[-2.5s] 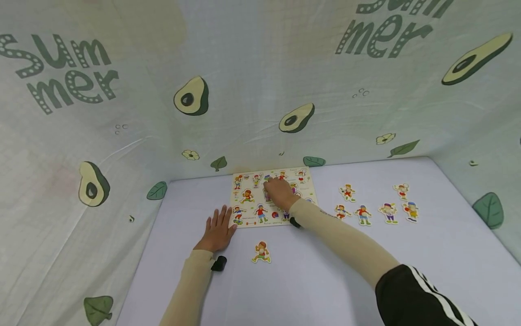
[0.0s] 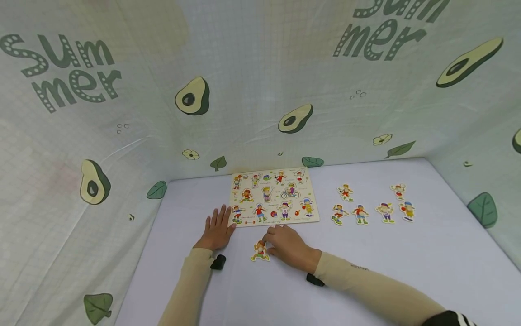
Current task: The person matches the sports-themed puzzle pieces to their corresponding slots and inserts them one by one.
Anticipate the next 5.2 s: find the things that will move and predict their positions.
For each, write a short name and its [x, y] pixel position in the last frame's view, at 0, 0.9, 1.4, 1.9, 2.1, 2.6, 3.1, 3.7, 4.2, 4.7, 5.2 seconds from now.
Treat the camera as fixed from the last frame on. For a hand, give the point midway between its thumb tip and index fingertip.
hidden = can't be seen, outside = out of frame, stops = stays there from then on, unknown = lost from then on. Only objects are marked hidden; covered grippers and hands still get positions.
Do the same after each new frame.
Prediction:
puzzle piece of a running child in orange and yellow: [260, 251] [258, 251] [257, 235] [256, 212] [253, 207] [249, 199] [247, 197] stops
right hand: [266, 252] [261, 253] [258, 237] [255, 213] [253, 207] [248, 199] [247, 195] [247, 194] [245, 195] [247, 194] [260, 199]

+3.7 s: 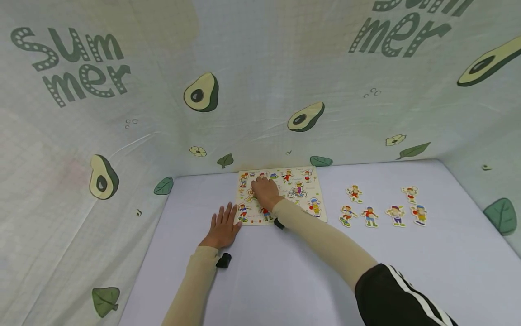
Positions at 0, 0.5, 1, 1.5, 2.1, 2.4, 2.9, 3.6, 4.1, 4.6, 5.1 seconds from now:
puzzle piece of a child on a green skateboard: [347, 216] [347, 216] [347, 216] [347, 216] [347, 216] [347, 216] [347, 216] [347, 216] [347, 217] [344, 216] [330, 215]
right hand: [254, 193] [252, 193] [254, 192] [267, 198] [305, 204] [327, 207] [346, 215] [350, 217] [353, 218] [349, 216] [332, 214]

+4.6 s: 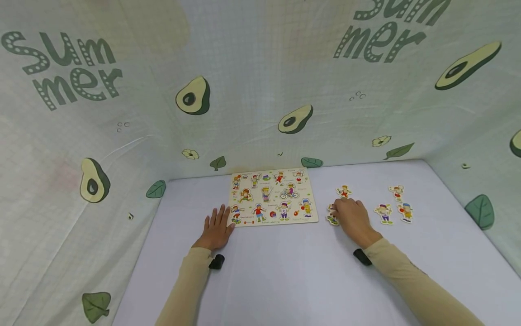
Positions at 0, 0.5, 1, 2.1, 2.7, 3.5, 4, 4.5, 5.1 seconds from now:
puzzle piece of a child on a green skateboard: [333, 215] [319, 214] [304, 214] [265, 217] [249, 214] [237, 214] stops
right hand: [338, 215] [322, 213] [305, 214] [265, 217] [247, 213] [236, 211] [234, 212] [238, 210] [270, 206]

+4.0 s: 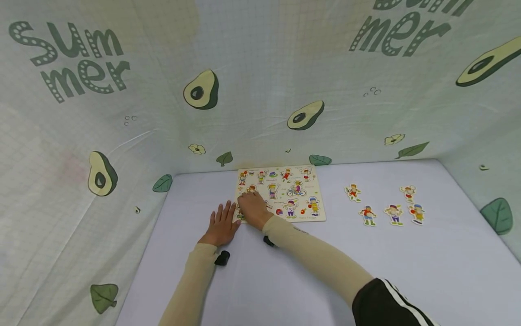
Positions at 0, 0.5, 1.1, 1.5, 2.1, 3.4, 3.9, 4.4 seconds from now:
puzzle piece of a skater in red shirt and blue pants: [368, 216] [368, 216] [368, 216] [368, 216] hidden [368, 215] [357, 213] [330, 211]
right hand: [241, 209] [244, 207] [277, 204] [306, 205] [359, 215] [375, 218] [363, 216] [335, 213]

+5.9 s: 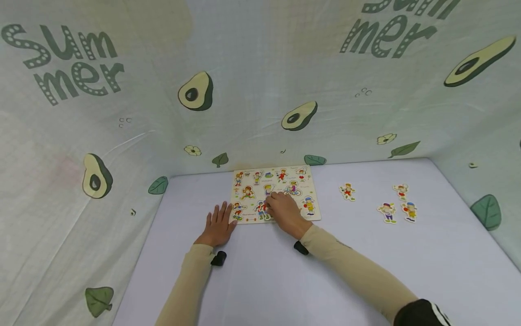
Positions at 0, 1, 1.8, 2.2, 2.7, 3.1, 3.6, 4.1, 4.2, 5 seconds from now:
right hand: [268, 212] [262, 211] [265, 210] [287, 207] [329, 206] [363, 210] [395, 214] [403, 218] [402, 218] [393, 216]

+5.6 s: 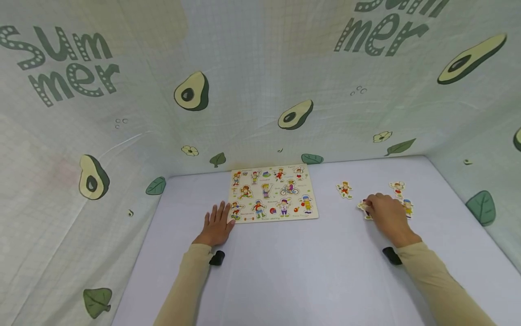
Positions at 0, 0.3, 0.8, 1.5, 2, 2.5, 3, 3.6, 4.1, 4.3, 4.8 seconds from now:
puzzle piece of a child in purple cap and pants: [366, 209] [345, 210] [317, 209] [296, 207] [284, 207] stops
right hand: [372, 210] [351, 209] [321, 208] [297, 208] [285, 207] [283, 208] [281, 208] [284, 209] [299, 204] [315, 203] [361, 202]

